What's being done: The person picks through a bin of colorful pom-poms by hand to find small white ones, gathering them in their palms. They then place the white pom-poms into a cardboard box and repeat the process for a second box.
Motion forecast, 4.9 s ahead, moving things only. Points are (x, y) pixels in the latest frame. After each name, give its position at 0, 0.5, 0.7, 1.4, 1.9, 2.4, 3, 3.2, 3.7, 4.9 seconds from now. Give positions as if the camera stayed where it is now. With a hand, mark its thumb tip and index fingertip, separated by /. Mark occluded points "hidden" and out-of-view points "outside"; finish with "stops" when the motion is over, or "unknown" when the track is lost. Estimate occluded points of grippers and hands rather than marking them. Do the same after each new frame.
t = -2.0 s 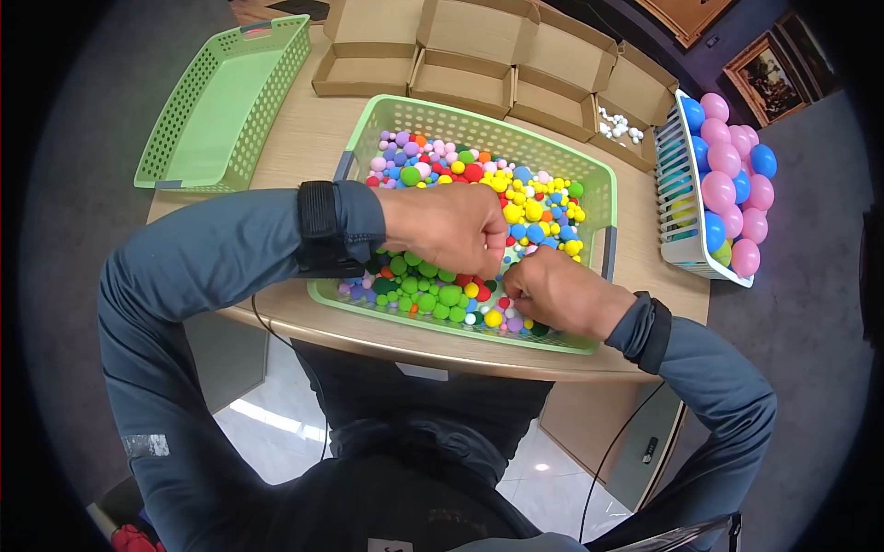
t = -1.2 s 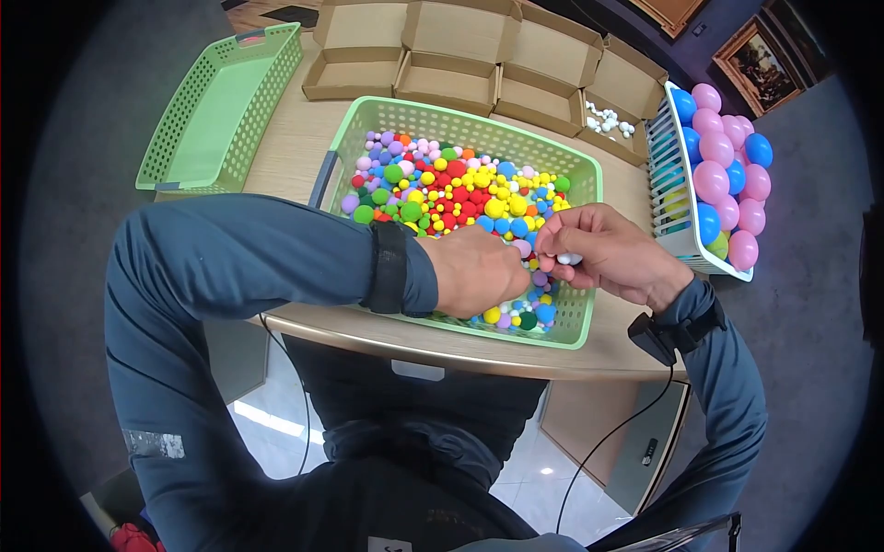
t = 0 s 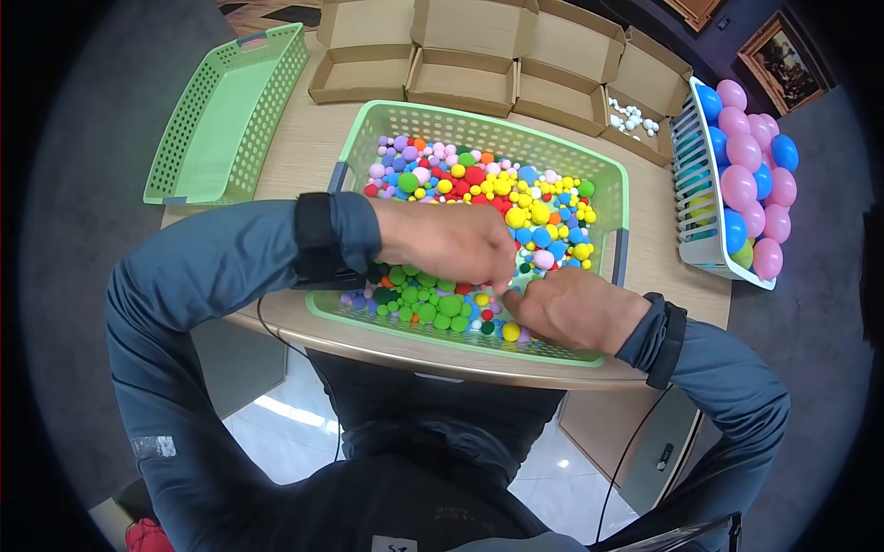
handful of white pom-poms: hidden hidden hidden (647, 199) (691, 110) hidden hidden hidden hidden hidden
handful of white pom-poms: hidden hidden hidden (495, 157) (535, 162) (674, 85) hidden hidden hidden hidden
left hand: (497, 273)/(485, 290) (484, 321)/(488, 305) (482, 309)/(488, 291) (524, 128)/(526, 147) (538, 95)/(570, 156) outside/(652, 49) (491, 209)/(494, 198) (438, 201)/(460, 198) (459, 207)/(461, 199) (456, 174)/(471, 176)
right hand: (528, 323)/(522, 300) (553, 291)/(555, 277) (554, 297)/(557, 295) (651, 149)/(642, 180) (707, 77)/(675, 80) (762, 115)/(737, 101) (554, 218)/(546, 200) (546, 199)/(537, 185) (559, 229)/(558, 217) (549, 195)/(539, 207)

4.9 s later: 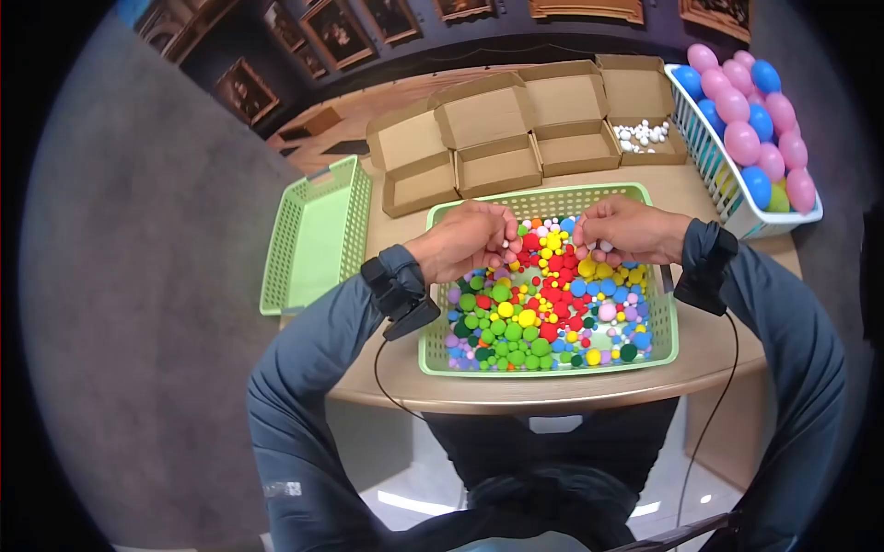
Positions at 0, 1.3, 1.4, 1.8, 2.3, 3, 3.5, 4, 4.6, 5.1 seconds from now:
left hand: (507, 244)/(517, 241) (514, 284)/(510, 280) (512, 285)/(506, 281) (512, 249)/(508, 261) (550, 213)/(546, 216) (546, 255)/(544, 247) (548, 225)/(551, 231) (545, 237)/(545, 233) (558, 247)/(553, 241) (559, 244)/(546, 242)
right hand: (581, 234)/(578, 246) (550, 261)/(547, 250) (548, 265)/(546, 252) (557, 251)/(564, 251) (572, 255)/(577, 246) (593, 245)/(585, 233) (584, 237)/(576, 227) (582, 246)/(576, 234) (592, 227)/(598, 237) (598, 254)/(594, 248)

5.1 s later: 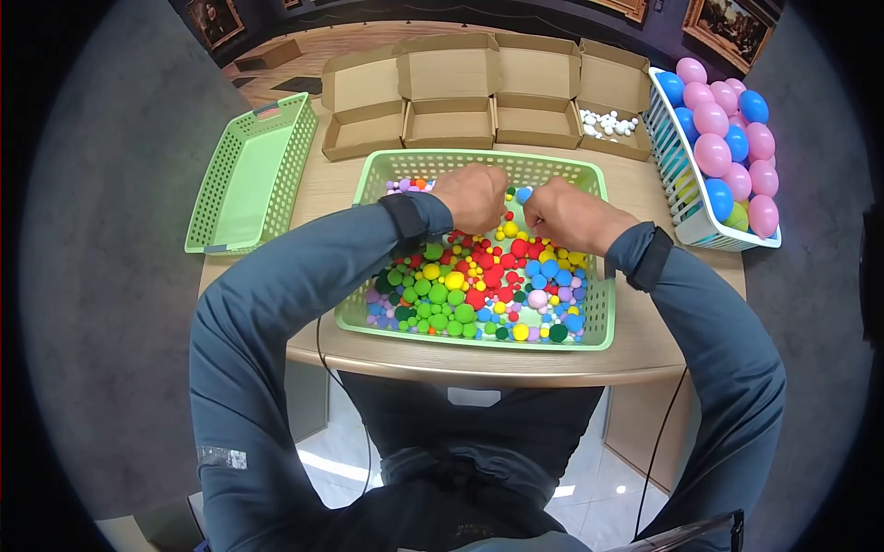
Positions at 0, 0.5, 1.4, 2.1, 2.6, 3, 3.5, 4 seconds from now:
handful of white pom-poms: hidden (448, 201) (464, 217) (508, 106) hidden hidden hidden hidden
left hand: (500, 210)/(487, 207) (473, 182)/(474, 189) (436, 173)/(491, 180) (488, 56)/(529, 95) (584, 3)/(586, 61) (429, 86)/(454, 97) (331, 188)/(341, 184) (406, 227)/(405, 227)
right hand: (540, 227)/(537, 220) (536, 240)/(536, 232) (602, 182)/(595, 189) (717, 155)/(678, 138) (729, 272)/(712, 266) (495, 280)/(476, 227) (460, 263)/(425, 232) (505, 272)/(493, 246)

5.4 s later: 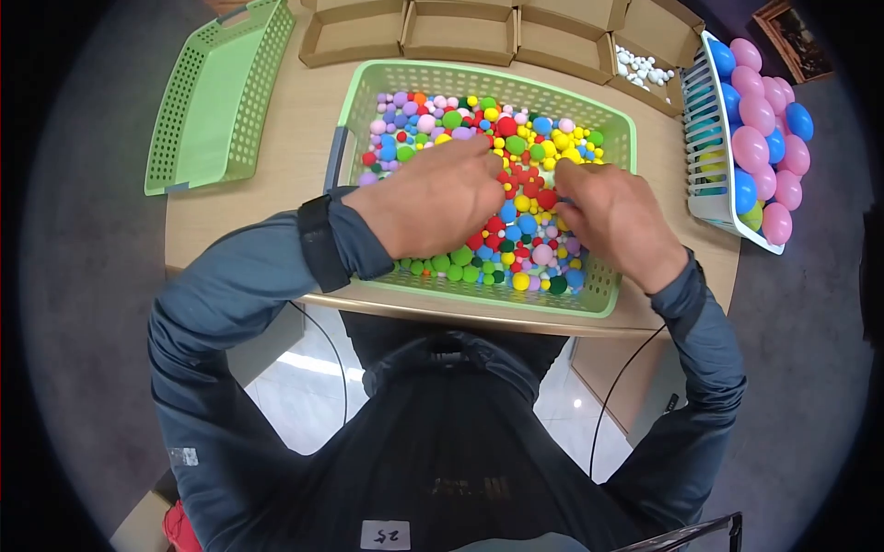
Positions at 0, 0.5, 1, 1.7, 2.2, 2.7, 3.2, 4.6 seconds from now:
left hand: (480, 219)/(478, 211) (498, 228)/(495, 221) (499, 231)/(499, 227) (495, 230)/(497, 226) (492, 190)/(495, 177) (536, 234)/(533, 234) (515, 240)/(513, 236) (533, 232)/(530, 224)
right hand: (573, 212)/(570, 187) (583, 228)/(588, 225) (571, 242)/(570, 226) (550, 231)/(552, 225) (551, 237)/(554, 219) (622, 158)/(620, 173) (577, 239)/(584, 231) (575, 229)/(583, 228)

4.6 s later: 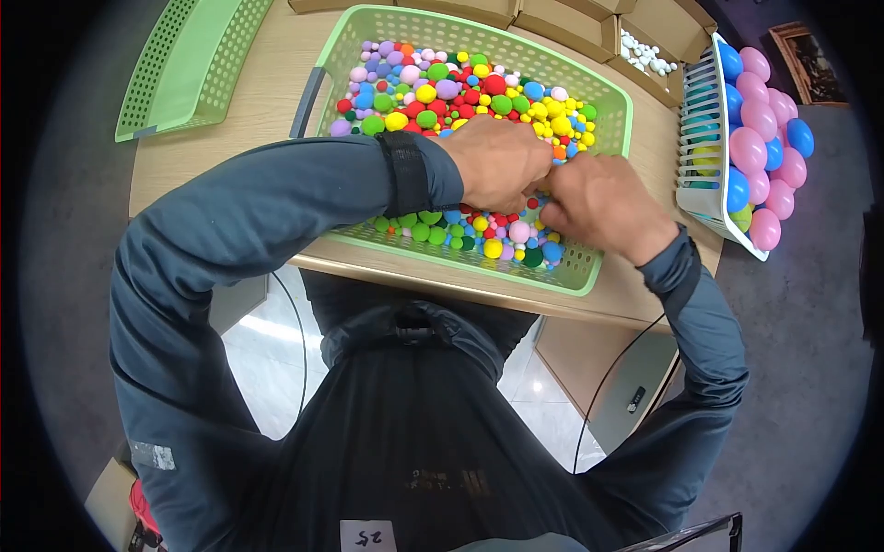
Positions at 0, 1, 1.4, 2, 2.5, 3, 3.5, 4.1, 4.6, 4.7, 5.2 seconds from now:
left hand: (512, 198)/(510, 189) (472, 178)/(484, 177) (474, 194)/(487, 192) (480, 195)/(478, 197) (490, 201)/(477, 196) (490, 202)/(481, 196) (514, 99)/(512, 119) (524, 180)/(519, 192) (500, 229)/(500, 219) (502, 220)/(503, 211) (492, 189)/(489, 185)
right hand: (558, 199)/(568, 199) (561, 174)/(555, 167) (548, 173)/(550, 169) (540, 174)/(542, 171) (546, 174)/(548, 169) (555, 136)/(573, 157) (591, 133)/(592, 163) (555, 219)/(568, 208) (558, 197)/(566, 193) (555, 195)/(561, 192) (551, 195)/(553, 188)

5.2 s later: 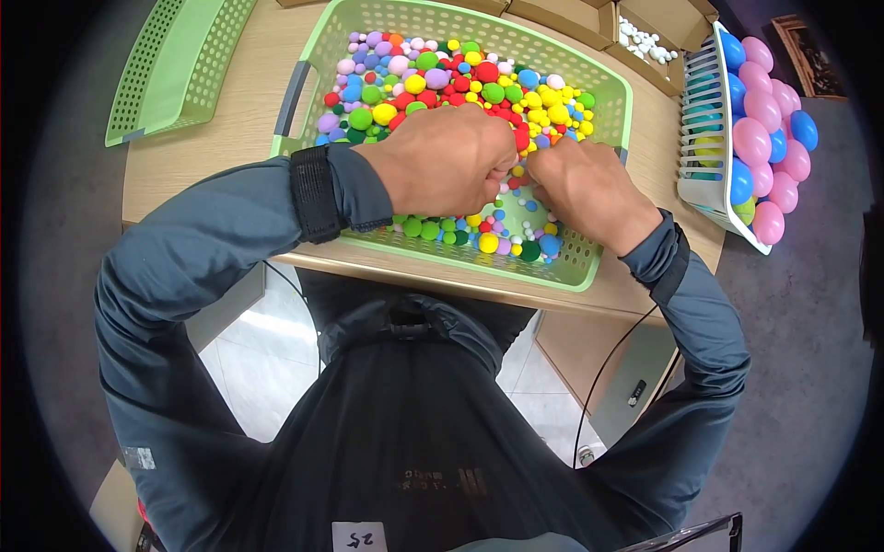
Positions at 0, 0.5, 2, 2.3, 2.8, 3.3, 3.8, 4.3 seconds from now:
handful of small white pom-poms: hidden hidden (591, 148) (609, 131) hidden hidden hidden hidden
handful of small white pom-poms: hidden hidden (454, 173) hidden hidden hidden (469, 136) (461, 148)
left hand: (484, 182)/(481, 177) (522, 197)/(519, 185) (497, 158)/(497, 181) (496, 138)/(484, 152) (492, 156)/(495, 145) (497, 167)/(491, 151) (509, 122)/(504, 132) (506, 132)/(509, 151)
right hand: (546, 186)/(549, 179) (602, 129)/(619, 161) (580, 127)/(603, 164) (610, 95)/(598, 134) (580, 139)/(550, 142) (560, 254)/(555, 227) (549, 214)/(551, 209) (546, 201)/(545, 199)

